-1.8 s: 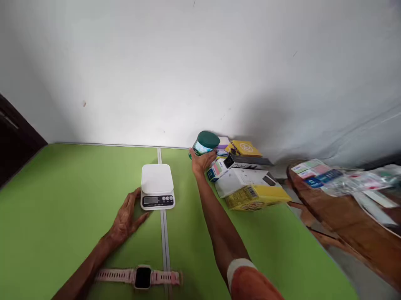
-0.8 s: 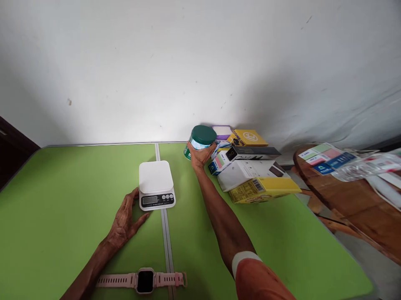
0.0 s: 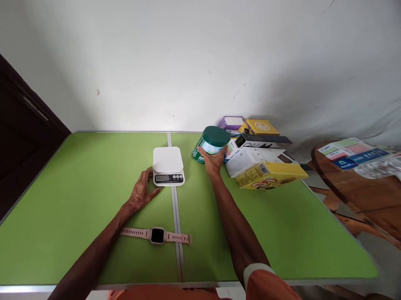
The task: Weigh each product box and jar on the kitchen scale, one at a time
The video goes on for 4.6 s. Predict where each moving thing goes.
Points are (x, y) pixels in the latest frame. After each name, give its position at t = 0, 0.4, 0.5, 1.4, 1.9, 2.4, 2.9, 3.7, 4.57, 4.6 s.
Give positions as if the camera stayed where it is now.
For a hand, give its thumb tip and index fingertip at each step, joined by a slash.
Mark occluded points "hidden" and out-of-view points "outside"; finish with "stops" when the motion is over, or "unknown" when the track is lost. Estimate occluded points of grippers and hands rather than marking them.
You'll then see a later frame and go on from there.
green jar with lid: (211, 144) (193, 138) (181, 143) (170, 146) (170, 146) (170, 146) (170, 146) (172, 144) stops
left hand: (160, 188)/(154, 167) (160, 190)/(154, 169) (160, 189)/(154, 169) (160, 189)/(153, 168) (160, 190)/(153, 168) (161, 191)/(152, 167) (156, 168)/(142, 148) (178, 157)/(164, 127) (179, 159)/(164, 131) (179, 159)/(164, 131)
right hand: (198, 148)/(218, 142) (179, 149)/(198, 133) (170, 152)/(186, 136) (158, 155)/(174, 142) (195, 156)/(187, 149) (195, 158)/(188, 152) (178, 189)/(174, 180) (172, 193)/(171, 181) (170, 189)/(174, 178) (170, 189)/(173, 178)

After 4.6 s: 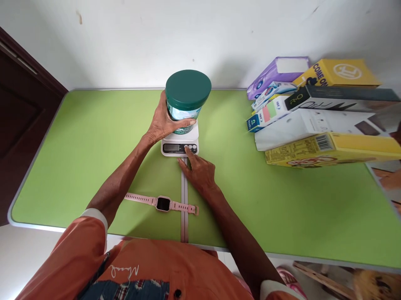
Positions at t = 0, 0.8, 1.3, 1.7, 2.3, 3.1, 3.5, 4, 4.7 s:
green jar with lid: (186, 101) (181, 104) (162, 102) (84, 91) (78, 94) (68, 98) (74, 98) stops
yellow snack box: (329, 149) (329, 149) (329, 149) (329, 149) (329, 149) (329, 149) (329, 149) (329, 149) outside
left hand: (193, 124)/(175, 84) (193, 125)/(171, 89) (171, 117)/(150, 95) (99, 98)/(75, 93) unknown
right hand: (180, 158)/(184, 147) (208, 127)/(211, 122) (207, 126)/(210, 123) (206, 127)/(206, 125) (207, 126)/(203, 125) (204, 129)/(204, 127) (207, 127)/(203, 126) (199, 125)/(197, 126) (201, 124)/(199, 122)

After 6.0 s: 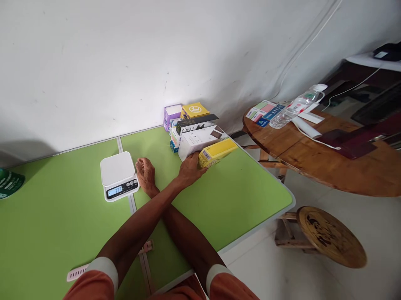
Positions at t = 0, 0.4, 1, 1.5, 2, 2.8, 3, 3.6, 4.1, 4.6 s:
yellow snack box: (217, 152) (217, 152) (121, 141) (111, 159) (110, 158) (110, 158) (117, 158) outside outside outside
left hand: (206, 169)/(202, 156) (205, 169)/(201, 158) (124, 162)/(115, 152) (108, 174)/(105, 164) (68, 178)/(84, 171) (90, 175)/(84, 161) (110, 170)/(101, 162) (2, 210)/outside outside outside
right hand: (136, 162)/(136, 162) (136, 162)/(135, 162) (141, 163)/(138, 163) (140, 165)/(141, 163) stops

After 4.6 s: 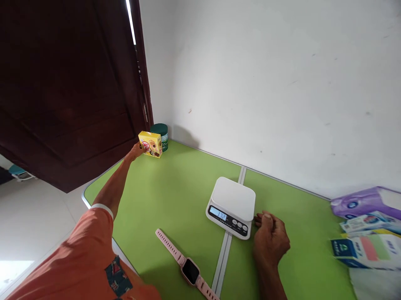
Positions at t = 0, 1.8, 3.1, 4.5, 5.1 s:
white product box: (378, 285) outside outside (241, 183) (241, 184)
left hand: (149, 151)/(145, 146) outside outside/(364, 238) (223, 190)/(217, 171) (220, 187)/(215, 171)
right hand: (263, 214)/(260, 212) (286, 218)/(271, 211) unknown

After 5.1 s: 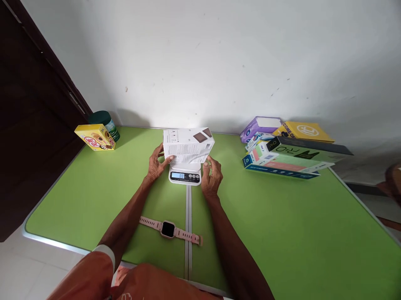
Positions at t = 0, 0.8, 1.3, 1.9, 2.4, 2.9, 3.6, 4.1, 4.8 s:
white product box: (187, 147) (188, 146) (171, 142) (97, 157) (100, 152) (101, 150) (99, 148) (95, 145) (95, 145)
left hand: (173, 156)/(168, 144) (180, 160)/(170, 142) (160, 162)/(150, 145) (93, 173)/(84, 163) (89, 165)/(85, 156) (93, 162)/(89, 153) (97, 159)/(90, 152) (100, 161)/(86, 158) (231, 201)/(224, 204)
right hand: (206, 163)/(204, 156) (206, 164)/(205, 158) (208, 165)/(207, 157) (106, 161)/(112, 152) (108, 163)/(110, 154) (111, 161)/(111, 151) (110, 160)/(110, 150) (112, 172)/(115, 159) (221, 188)/(216, 187)

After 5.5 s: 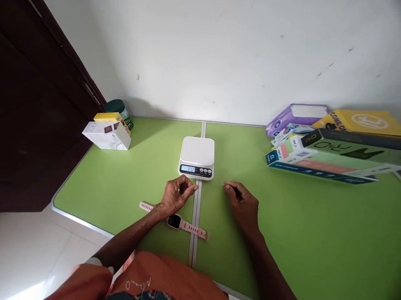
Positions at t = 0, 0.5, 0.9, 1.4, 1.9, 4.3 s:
long black and green box: (354, 147) (354, 147) (354, 147) (340, 147) (336, 147) (317, 144)
left hand: (201, 186)/(190, 192) (246, 187)/(244, 182) (308, 167)/(296, 138) (319, 163)/(297, 144) (338, 156)/(322, 135) (329, 150)/(310, 136)
right hand: (228, 186)/(224, 186) (247, 183)/(244, 180) outside outside/(385, 169) outside/(395, 153) (317, 152)/(338, 135)

